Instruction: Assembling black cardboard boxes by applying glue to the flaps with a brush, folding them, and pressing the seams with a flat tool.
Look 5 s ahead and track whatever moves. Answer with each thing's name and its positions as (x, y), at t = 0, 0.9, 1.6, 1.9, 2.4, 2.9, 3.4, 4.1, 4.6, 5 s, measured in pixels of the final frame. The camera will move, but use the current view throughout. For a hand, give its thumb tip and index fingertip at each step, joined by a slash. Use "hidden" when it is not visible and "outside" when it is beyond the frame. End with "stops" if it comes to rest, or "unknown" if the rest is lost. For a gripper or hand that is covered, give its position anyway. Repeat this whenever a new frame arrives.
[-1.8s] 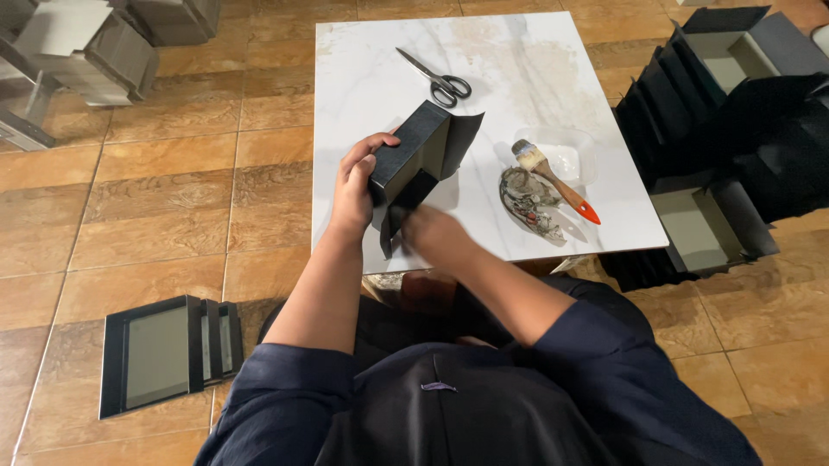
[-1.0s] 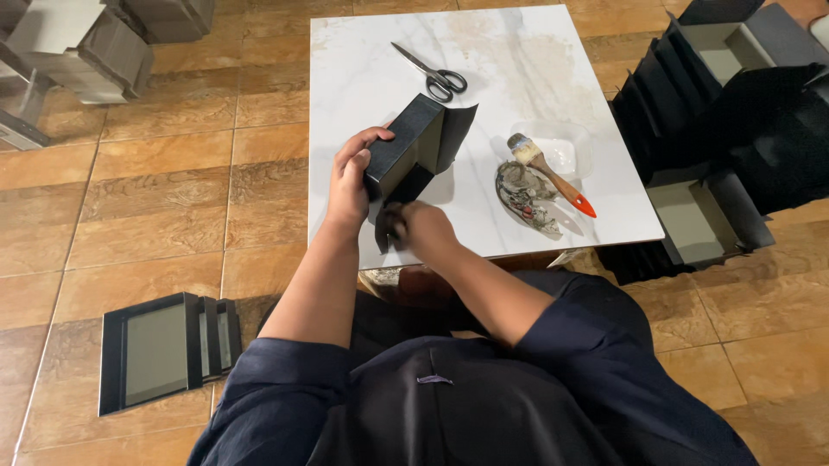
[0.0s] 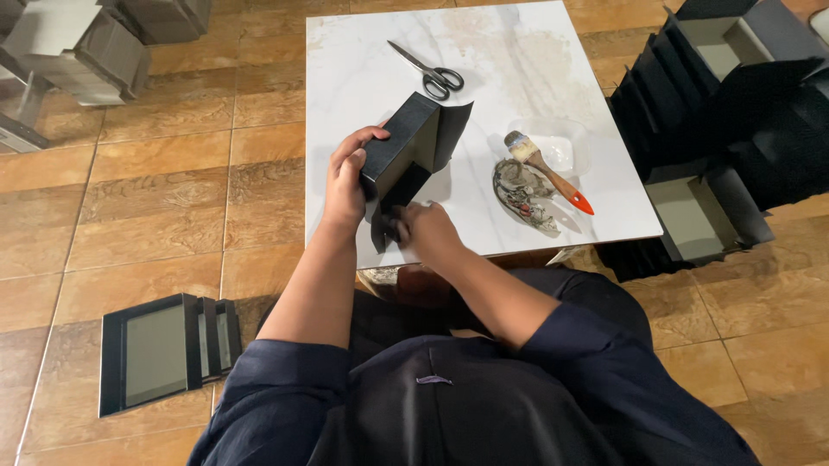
black cardboard box: (407, 158) (409, 160) (407, 162) (362, 170) (365, 192) (389, 179) (391, 181) (393, 181) stops
glue brush with orange-tipped handle: (548, 172) (548, 172) (548, 172) (548, 172) (548, 172) (548, 172) (574, 138) (594, 112) (601, 135) (461, 196)
flat grey scraper: (391, 223) hidden hidden (456, 184) (475, 184) stops
left hand: (363, 153)/(386, 135) (362, 154)/(385, 138) (360, 154)/(383, 136) (303, 171)/(313, 149) (327, 232)/(295, 209) (372, 222)/(340, 188) (372, 222)/(343, 189) stops
right hand: (394, 222)/(400, 226) (418, 196)/(424, 201) (415, 205)/(415, 205) (464, 195)/(457, 183) (416, 184)/(420, 183) (474, 169)/(476, 155) (589, 176)/(595, 167) (600, 95)/(633, 77) (632, 125)/(623, 140) (475, 180)/(473, 189)

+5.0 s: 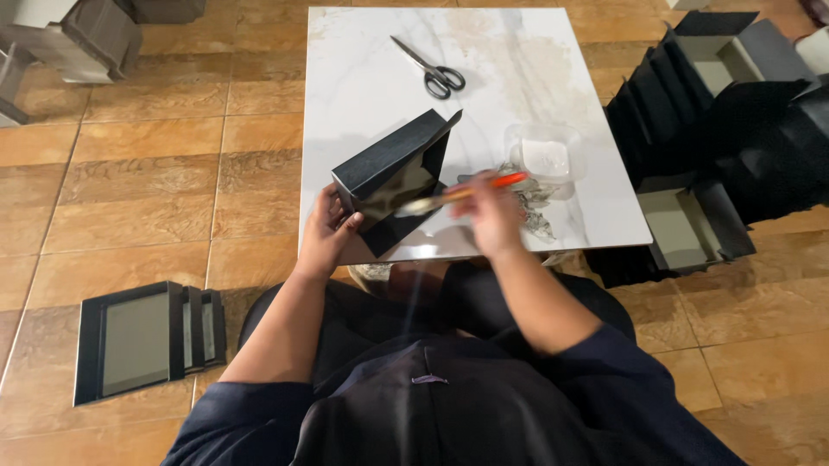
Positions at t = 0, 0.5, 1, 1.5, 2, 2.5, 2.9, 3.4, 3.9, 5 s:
glue brush with orange-tipped handle: (460, 194) (400, 212) (409, 209) (410, 207) (414, 203) (432, 195) (424, 193) (441, 183) (428, 204) (403, 197)
right hand: (473, 180)/(470, 188) (393, 214)/(389, 210) (401, 203)/(393, 204) (404, 203)/(403, 209) (404, 205)/(403, 205) (422, 190)/(420, 193) (411, 195)/(412, 192) (435, 178)/(439, 182) (420, 203)/(423, 204) (399, 217)/(397, 204)

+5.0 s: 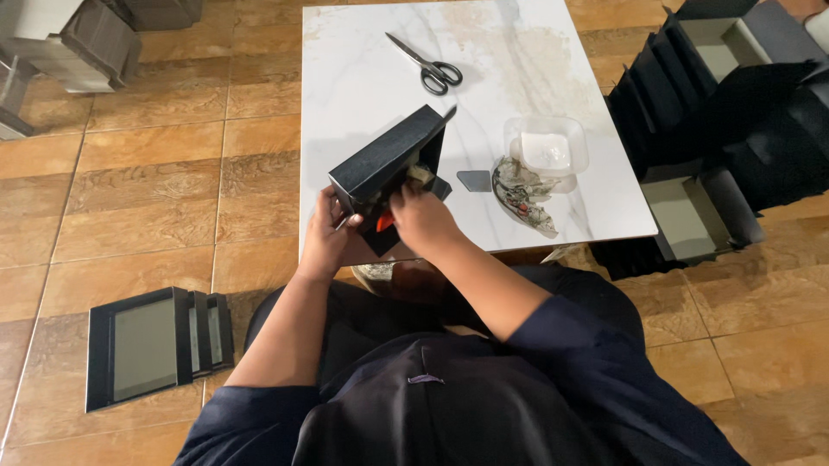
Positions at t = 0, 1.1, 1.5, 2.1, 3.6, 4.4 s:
black cardboard box: (390, 173) (390, 176) (392, 175) (390, 175) (386, 183) (389, 198)
glue brush with orange-tipped handle: (403, 198) (429, 202) (404, 233) (404, 203) (530, 168) (547, 171)
left hand: (360, 218)/(342, 190) (364, 218)/(343, 191) (364, 217)/(343, 190) (361, 219)/(342, 190) (358, 211)/(338, 187) (379, 264)/(375, 273)
right hand: (399, 218)/(398, 204) (419, 203)/(421, 204) (394, 234)/(398, 235) (394, 209)/(386, 212) (557, 161)/(542, 162) (516, 208)/(514, 203)

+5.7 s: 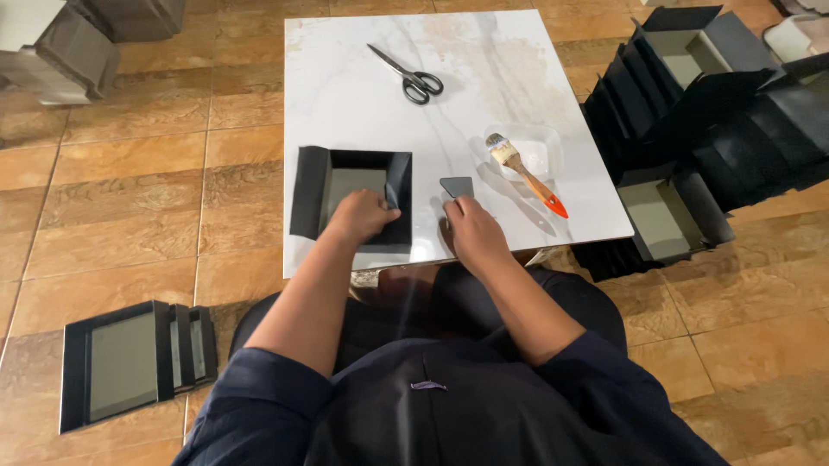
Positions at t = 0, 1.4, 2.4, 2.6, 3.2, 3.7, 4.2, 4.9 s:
crumpled stained rag: (447, 228) (402, 236) (400, 236) (400, 236) (400, 236) (401, 158) (401, 237) (403, 210)
left hand: (397, 213)/(383, 221) (396, 213)/(384, 211) (394, 213)/(382, 213) (395, 213)/(382, 213) (395, 216)/(382, 217) (390, 224)/(372, 200) (382, 228)/(374, 195) (380, 227)/(366, 209)
right hand: (459, 222)/(447, 210) (409, 240)/(408, 243) (406, 237)/(406, 242) (406, 180)/(402, 181) (408, 240)/(407, 243) (402, 159)/(401, 158) (406, 238)/(403, 241) (406, 217)/(407, 223)

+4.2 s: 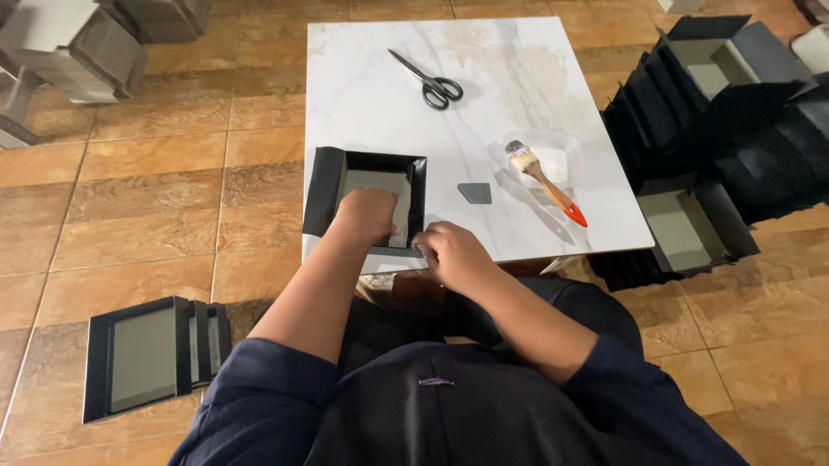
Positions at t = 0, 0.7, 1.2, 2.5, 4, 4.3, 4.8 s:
crumpled stained rag: (420, 245) (423, 217) (419, 171) (428, 165) (420, 222) (420, 222) (419, 197)
right hand: (422, 246)/(419, 249) (423, 225)/(424, 230) (420, 176)/(414, 175) (434, 161)/(425, 162) (433, 230)/(432, 234) (430, 227)/(427, 229) (429, 198)/(417, 202)

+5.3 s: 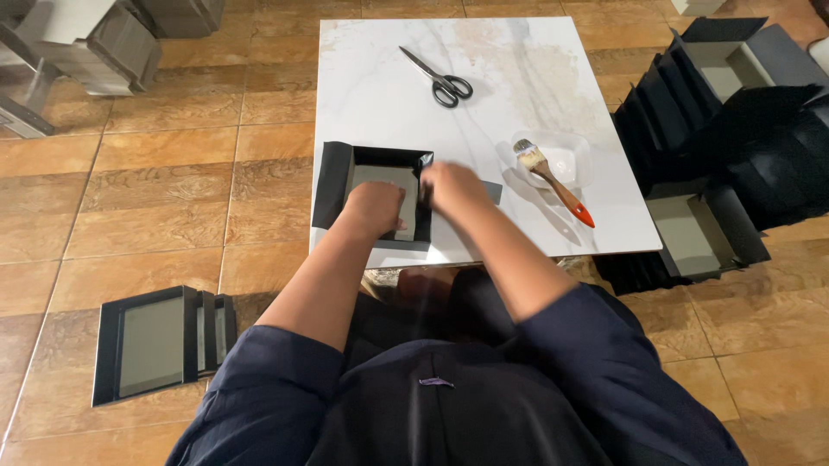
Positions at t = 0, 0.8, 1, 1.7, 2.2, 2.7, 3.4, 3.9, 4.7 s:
black cardboard box: (374, 195) (375, 196) (374, 196) (375, 196) (376, 197) (379, 196) (379, 196) (364, 181) (411, 176)
crumpled stained rag: (426, 185) (425, 169) (425, 165) (427, 194) (429, 240) (442, 245) (488, 247) (468, 231) (405, 226)
left hand: (403, 226)/(398, 201) (403, 228)/(395, 205) (402, 223)/(394, 207) (403, 226)/(398, 202) (404, 228)/(400, 195) (441, 252)/(433, 227) (358, 222)/(327, 222) (317, 195)/(296, 180) (370, 178)/(388, 187)
right hand: (431, 182)/(426, 189) (440, 208)/(434, 213) (435, 158)/(423, 162) (436, 195)/(426, 197) (433, 241)/(425, 239) (454, 232)/(443, 223) (499, 239)/(498, 230) (469, 239)/(469, 232) (406, 248)/(402, 245)

